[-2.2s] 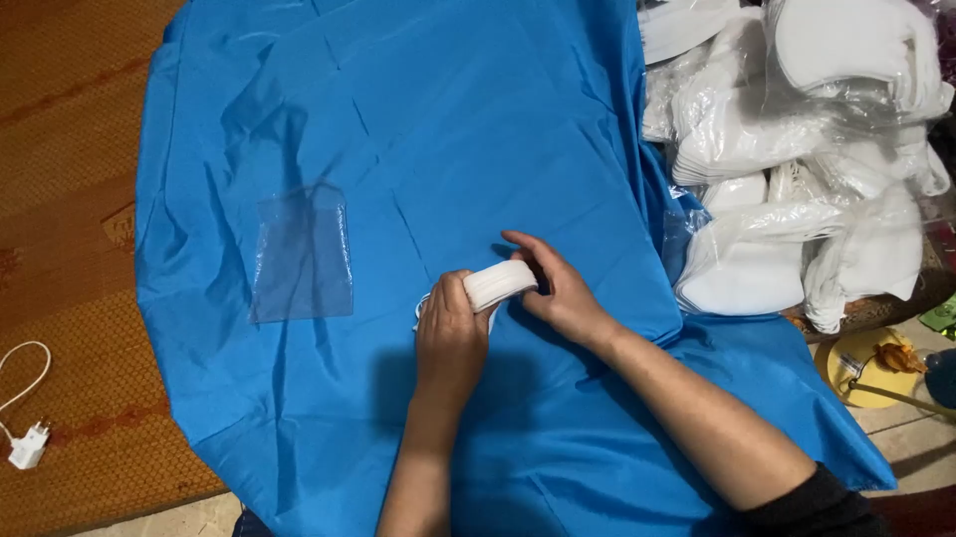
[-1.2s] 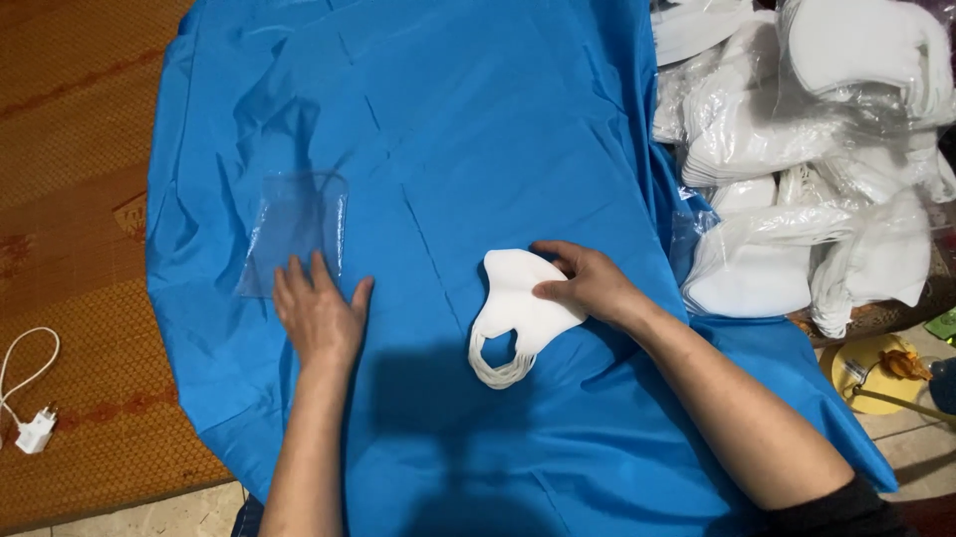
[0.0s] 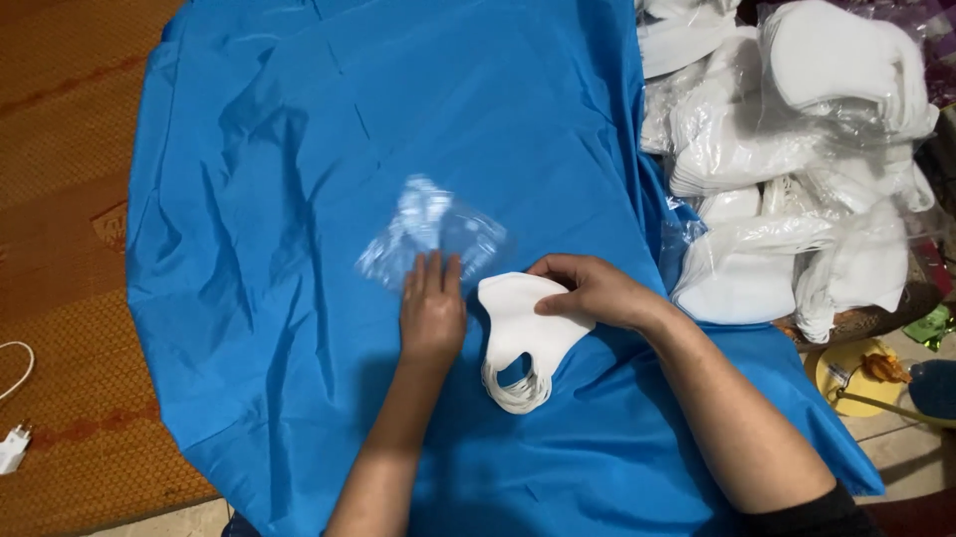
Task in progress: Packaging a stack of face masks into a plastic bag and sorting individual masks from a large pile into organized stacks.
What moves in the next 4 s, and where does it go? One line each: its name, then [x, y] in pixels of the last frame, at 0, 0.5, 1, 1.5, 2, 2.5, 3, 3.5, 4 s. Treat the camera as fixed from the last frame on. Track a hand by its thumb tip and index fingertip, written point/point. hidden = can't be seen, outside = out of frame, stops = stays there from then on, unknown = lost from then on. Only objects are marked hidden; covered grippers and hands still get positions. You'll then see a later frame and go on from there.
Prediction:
stack of white face masks: [527, 331] [509, 331] [511, 335] [504, 329] [500, 315] [484, 305] [496, 285] [482, 242] [478, 237]
clear plastic bag: [430, 239] [460, 243] [461, 240] [458, 234] [460, 231] [479, 236] [479, 234] [475, 239] [470, 245]
left hand: [458, 301]/[454, 258] [466, 295]/[479, 269] [467, 283]/[472, 265] [474, 287]/[480, 275] [484, 298]/[454, 284] [456, 287]/[470, 291] [474, 311]/[473, 298] [483, 321]/[452, 287] [479, 326]/[475, 302]
right hand: [535, 309]/[522, 287] [515, 311]/[506, 282] [520, 313]/[506, 275] [519, 300]/[506, 286] [518, 282]/[509, 265] [527, 293]/[500, 264] [538, 275]/[493, 252] [510, 257]/[469, 221] [509, 268]/[479, 232]

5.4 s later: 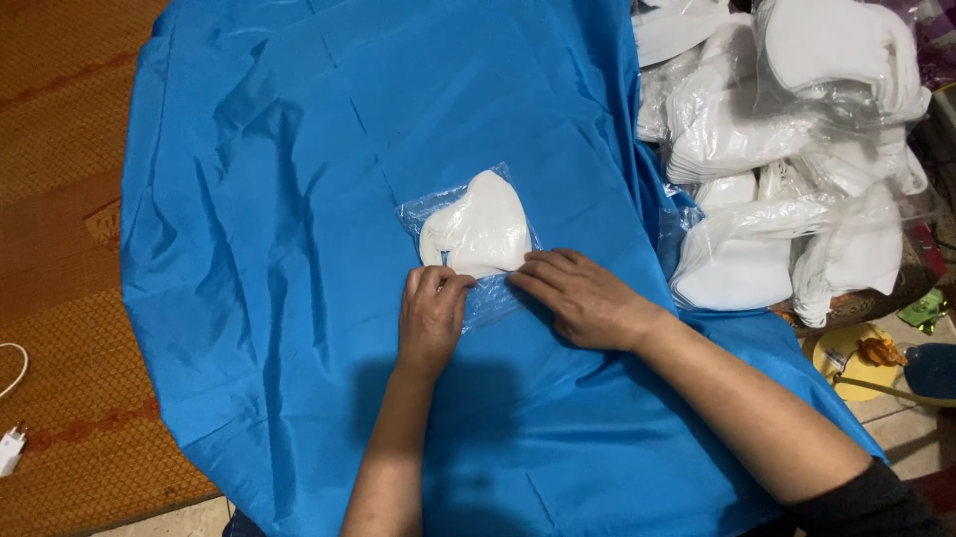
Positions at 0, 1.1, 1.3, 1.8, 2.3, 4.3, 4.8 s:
stack of white face masks: [478, 228] [474, 239] [473, 241] [225, 256] [252, 316] stops
clear plastic bag: [471, 242] [465, 234] [464, 237] [222, 254] [255, 318] stops
left hand: [465, 289]/[472, 285] [459, 282]/[435, 284] [461, 281]/[455, 264] [234, 317]/[209, 279] [194, 455]/[185, 445] [177, 436]/[127, 444] [439, 337]/[434, 308]
right hand: [561, 307]/[514, 281] [529, 246]/[539, 234] [529, 244]/[537, 245] [539, 241]/[535, 246] [539, 249]/[532, 245] [846, 98]/[850, 63] [884, 89]/[899, 78]

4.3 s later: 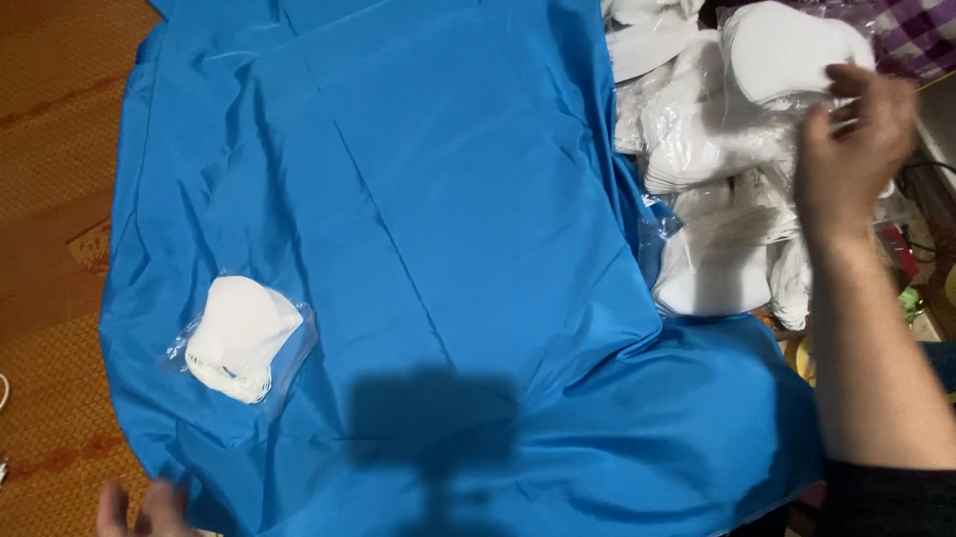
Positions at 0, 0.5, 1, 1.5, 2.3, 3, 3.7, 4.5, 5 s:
stack of white face masks: [795, 54] [795, 60] [694, 122] [457, 273] [472, 300] [559, 222] [546, 225] stops
clear plastic bag: [792, 69] [794, 77] [693, 137] [452, 278] [392, 232] [367, 296] [324, 220] stops
left hand: [165, 462]/[114, 471] [429, 353]/[424, 323] [439, 348]/[437, 320] [410, 293]/[411, 278] [323, 287]/[339, 255] [437, 327]/[404, 280] [410, 301]/[395, 261] [423, 307]/[431, 286] [428, 306]/[431, 284]
right hand: [811, 112]/[813, 79] [849, 101]/[862, 91] [717, 145]/[748, 123] [471, 359]/[450, 339] [498, 311]/[498, 247] [582, 213]/[602, 173] [580, 208]/[588, 172] [591, 214]/[600, 179] [594, 209]/[596, 187]

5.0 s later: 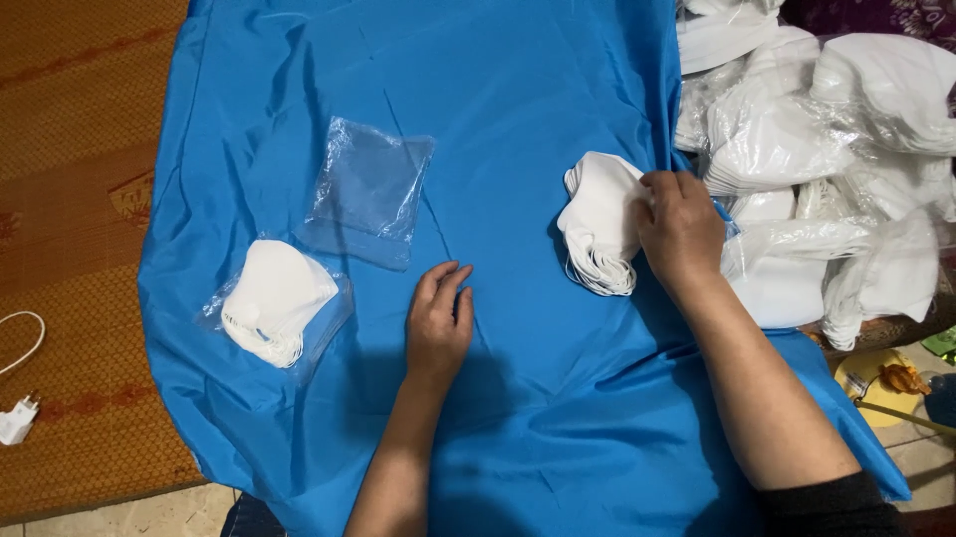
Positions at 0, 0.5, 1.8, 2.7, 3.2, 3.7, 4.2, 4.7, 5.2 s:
single white face mask: hidden [513, 270] [531, 256] [531, 256] [531, 256] [531, 256] [531, 256] hidden hidden
single white face mask: hidden hidden hidden hidden [617, 190] [614, 194] [615, 190] [521, 243] [528, 255]
left hand: [464, 288]/[470, 266] [482, 299]/[455, 252] [467, 288]/[459, 266] [460, 280]/[461, 261] [461, 281]/[460, 260] [462, 281]/[460, 260] [471, 282]/[464, 257] [467, 292]/[448, 252] [462, 284]/[461, 264]
right hand: [643, 204]/[649, 182] [557, 273]/[550, 243] [649, 200]/[673, 154] [638, 212]/[661, 172] [657, 196]/[663, 174] [661, 199]/[651, 161] [653, 183]/[656, 178] [566, 260]/[565, 211] [570, 260]/[549, 234]

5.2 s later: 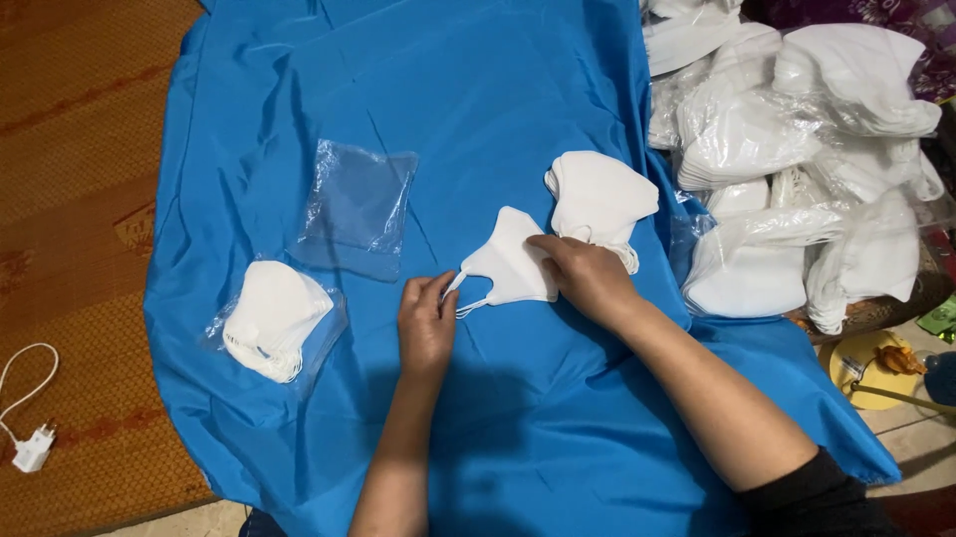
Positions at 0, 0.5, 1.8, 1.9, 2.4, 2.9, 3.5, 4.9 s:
single white face mask: hidden hidden [590, 196] [568, 218] [510, 252] [512, 259] stops
left hand: [452, 291]/[450, 272] [449, 293]/[451, 278] [461, 291]/[449, 263] [464, 297]/[452, 255] [440, 289]/[428, 261] [454, 290]/[451, 273] stops
right hand: [553, 262]/[532, 238] [555, 260]/[541, 239] [626, 196]/[626, 185] [612, 213]/[614, 197] [552, 254]/[551, 214] [549, 258]/[533, 236] [553, 266]/[535, 252] [617, 211]/[620, 156]

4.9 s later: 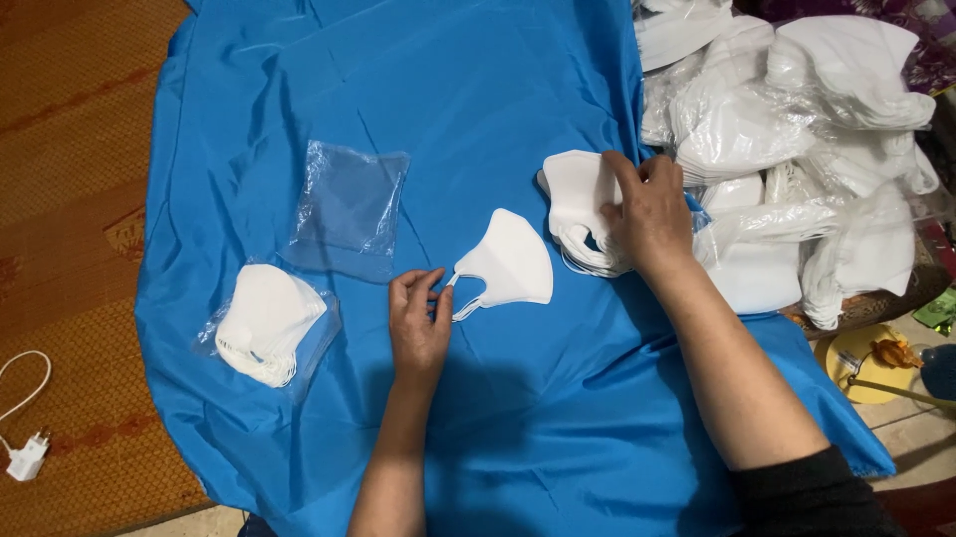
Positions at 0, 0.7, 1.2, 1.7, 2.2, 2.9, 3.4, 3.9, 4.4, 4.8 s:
single white face mask: [583, 189] [581, 200] [502, 252] [506, 260] [511, 261] [511, 261] [511, 261] [511, 261] hidden hidden
single white face mask: hidden hidden hidden hidden hidden hidden hidden [582, 199] [499, 258] [506, 257]
left hand: [446, 289]/[441, 273] [452, 288]/[441, 266] [436, 291]/[422, 262] [444, 290]/[444, 271] [452, 287]/[438, 269] [441, 283]/[434, 267] [443, 284]/[434, 267] [442, 286]/[435, 266] [471, 309]/[425, 251] [444, 288]/[440, 266]
right hand: [612, 210]/[613, 155] [616, 193]/[618, 185] [544, 269]/[536, 212] [546, 263]/[523, 240] [600, 210]/[596, 183] [616, 208]/[627, 159] [614, 210]/[617, 166] [622, 185]/[621, 182] [548, 257]/[541, 226] [549, 260]/[530, 227]

